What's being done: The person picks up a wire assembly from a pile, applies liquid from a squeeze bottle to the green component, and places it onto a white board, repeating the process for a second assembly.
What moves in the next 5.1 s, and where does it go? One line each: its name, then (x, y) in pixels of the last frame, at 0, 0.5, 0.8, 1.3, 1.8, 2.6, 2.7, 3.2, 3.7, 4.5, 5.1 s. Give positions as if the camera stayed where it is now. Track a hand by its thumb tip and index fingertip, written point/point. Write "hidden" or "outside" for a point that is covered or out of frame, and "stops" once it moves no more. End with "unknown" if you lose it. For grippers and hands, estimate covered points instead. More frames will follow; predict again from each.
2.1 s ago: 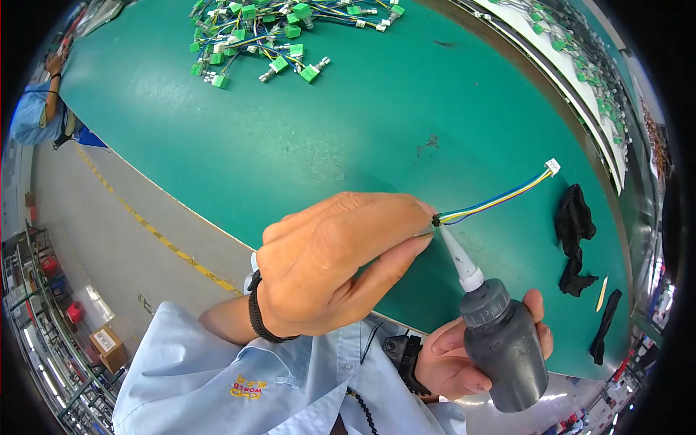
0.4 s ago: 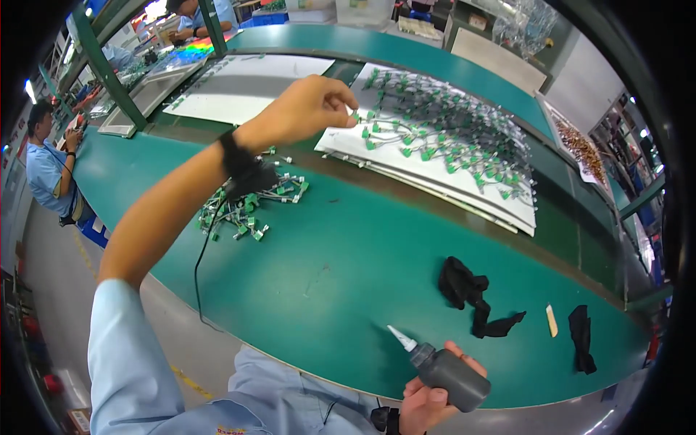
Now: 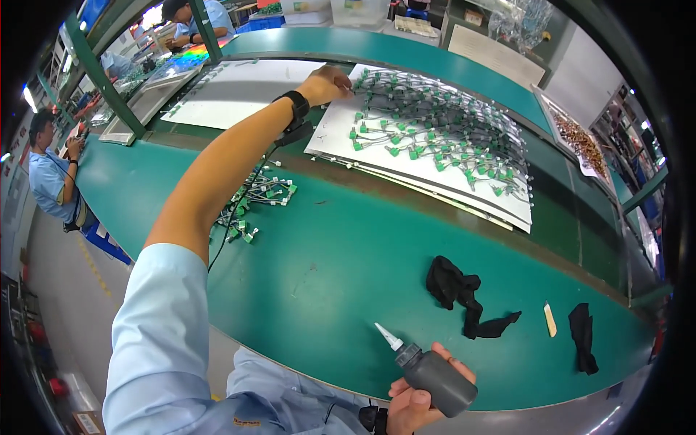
dark squeeze bottle with white nozzle: (435, 380) (439, 378) (433, 376) (431, 373) (428, 374) (433, 371) (433, 369) (433, 379) (393, 386) (391, 395) (383, 395)
wire assembly with green component: hidden (270, 155) (270, 155) (270, 155) (268, 153) (247, 139) (272, 173) (318, 302) (317, 290) (343, 284) (359, 295)
left hand: (350, 96)/(348, 88) (330, 77)/(329, 78) (248, 142)/(250, 139) (252, 155)/(258, 146) (251, 147)/(255, 135) (211, 142)/(221, 134) (224, 163)/(236, 158) (274, 294)/(283, 282) (286, 297)/(293, 288) (301, 306)/(312, 301) (310, 315)/(314, 307)
right hand: (433, 388)/(427, 359) (439, 381)/(444, 354) (436, 384)/(424, 358) (427, 387)/(443, 350) (426, 390)/(448, 351) (426, 382)/(446, 350) (432, 385)/(459, 346) (431, 399)/(453, 356) (367, 415)/(420, 368) (387, 390)/(424, 343) (384, 398)/(421, 355)

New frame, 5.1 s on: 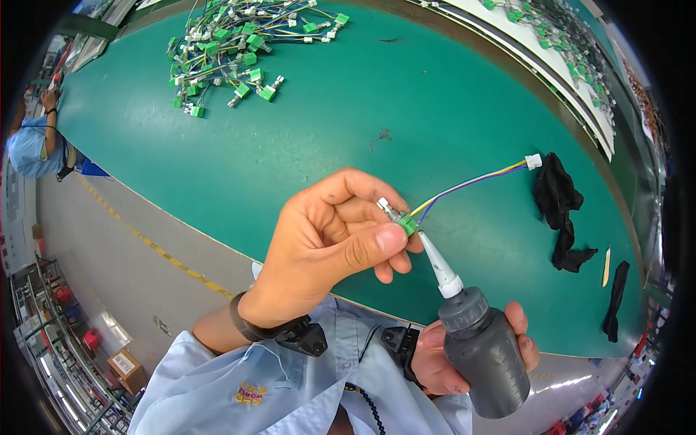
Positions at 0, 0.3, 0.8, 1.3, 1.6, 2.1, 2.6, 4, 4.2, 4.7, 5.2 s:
dark squeeze bottle with white nozzle: (484, 351) (484, 349) (484, 349) (484, 348) (487, 348) (488, 347) (489, 345) (497, 339) (499, 337) (506, 337) (504, 342)
wire assembly with green component: (457, 188) (459, 192) (460, 192) (461, 191) (462, 191) (464, 197) (466, 197) (471, 190) (471, 188) (461, 181) (460, 189)
left hand: (398, 225)/(395, 206) (399, 228)/(393, 207) (400, 229)/(394, 207) (403, 232)/(392, 208) (399, 228)/(395, 205) (402, 227)/(411, 195) (398, 220)/(415, 197) (396, 215)/(420, 200) (398, 216)/(422, 204) (387, 209)/(414, 189) (378, 198)/(386, 191)
right hand: (493, 362)/(530, 293) (489, 358)/(529, 291) (479, 352)/(524, 291) (479, 353)/(527, 297) (477, 350)/(527, 299) (483, 347)/(532, 301) (484, 347)/(534, 307) (481, 331)/(531, 304) (483, 331)/(532, 308) (487, 350)/(534, 334) (504, 360)/(553, 333)

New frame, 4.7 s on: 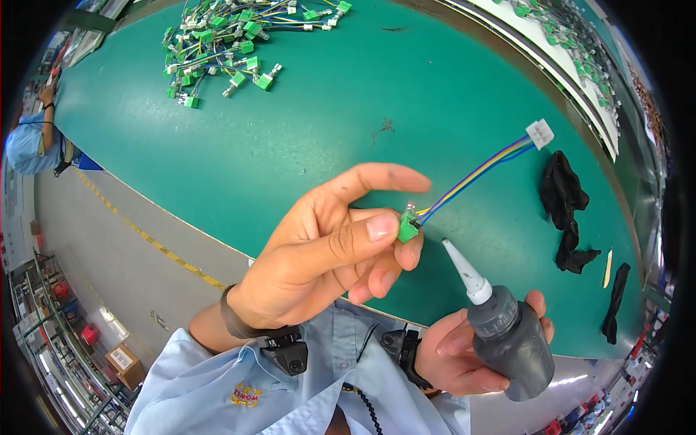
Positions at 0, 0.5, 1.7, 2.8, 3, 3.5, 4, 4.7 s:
left hand: (393, 207)/(420, 185) (382, 193)/(390, 186) (392, 190)/(401, 200) (397, 208)/(407, 212) (397, 206)/(406, 210) (394, 207)/(407, 209) (394, 203)/(412, 211) (393, 205)/(415, 225)
right hand: (491, 355)/(540, 339) (509, 366)/(558, 338) (519, 392)/(550, 328) (518, 388)/(553, 320) (519, 386)/(553, 317) (519, 385)/(554, 315) (520, 385)/(552, 315) (512, 384)/(544, 311)

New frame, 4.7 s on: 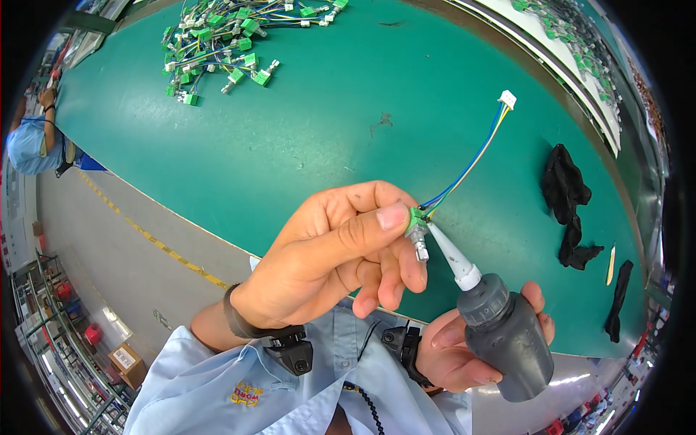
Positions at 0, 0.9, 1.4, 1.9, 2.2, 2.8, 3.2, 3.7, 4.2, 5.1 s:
dark squeeze bottle with white nozzle: (505, 337) (508, 334) (512, 332) (521, 338) (521, 340) (521, 342) (520, 344) stops
wire assembly with green component: (470, 167) (470, 169) (471, 171) (450, 157) (448, 156) (462, 149) (453, 164) (447, 202) (453, 211) (467, 207)
left hand: (389, 196)/(412, 218) (385, 199)/(412, 220) (386, 204)/(414, 224) (377, 197)/(418, 229) (374, 200)/(412, 235) (363, 202)/(400, 208) (361, 195)/(359, 182) (373, 215)/(349, 174) (384, 228)/(356, 185) (369, 204)/(369, 194)
right hand: (514, 382)/(546, 306) (504, 388)/(536, 315) (509, 378)/(549, 316) (523, 377)/(556, 318) unknown

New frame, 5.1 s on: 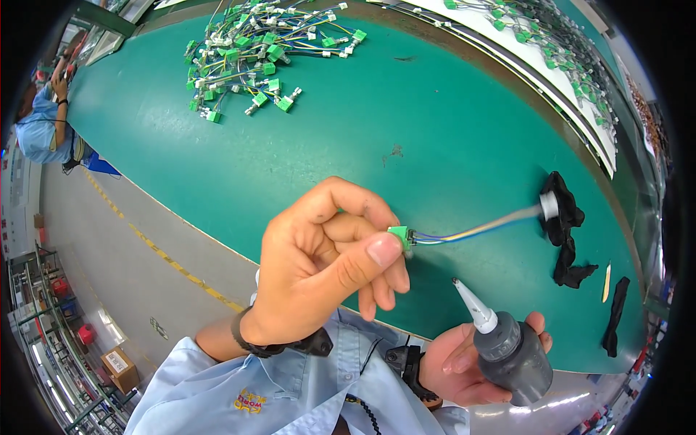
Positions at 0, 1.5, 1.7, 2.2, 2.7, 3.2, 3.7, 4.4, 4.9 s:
dark squeeze bottle with white nozzle: (512, 357) (509, 352) (502, 350) (503, 341) (498, 340) (507, 338) (504, 337) (505, 337) (498, 355)
wire assembly with green component: (470, 233) (398, 194) (392, 164) outside outside hidden hidden hidden hidden
wire assembly with green component: hidden hidden hidden hidden hidden hidden (200, 55) (149, 28) (437, 180)
left hand: (387, 229)/(386, 219) (348, 209)/(352, 169) (330, 174)/(335, 129) outside outside outside (191, 48)/(195, 42) (139, 51)/(132, 41) (380, 221)/(388, 200)
right hand: (511, 399)/(547, 330) (506, 392)/(546, 334) (496, 398)/(536, 330) (499, 384)/(530, 310) (497, 377)/(517, 310) (508, 375)/(532, 304) (503, 372)/(531, 301) (505, 379)/(529, 301) (491, 395)/(535, 333)

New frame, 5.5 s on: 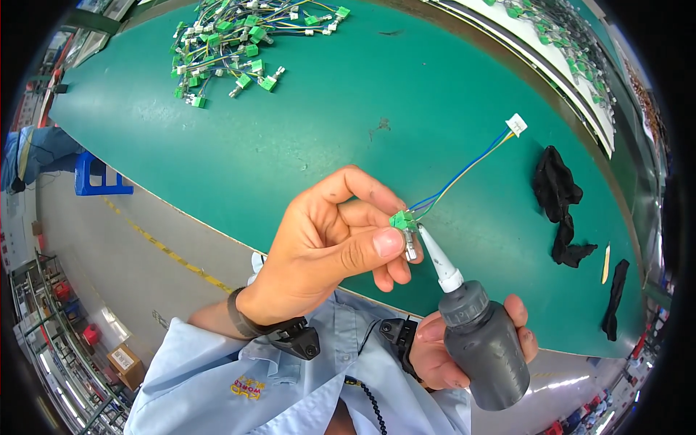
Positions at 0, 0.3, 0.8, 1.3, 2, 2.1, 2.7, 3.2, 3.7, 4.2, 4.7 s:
dark squeeze bottle with white nozzle: (484, 345) (483, 345) (482, 343) (481, 342) (481, 342) (485, 344) (485, 341) (486, 341) (491, 337) (494, 334) (499, 328)
right hand: (496, 375)/(537, 313) (505, 256)/(537, 210) (499, 380)/(543, 323) (494, 376)/(541, 320) (493, 239)/(539, 203) (491, 237)/(539, 203) (497, 290)/(547, 250) (497, 358)/(549, 314) (498, 348)/(552, 307) (488, 350)/(548, 310) (481, 345)/(545, 311)

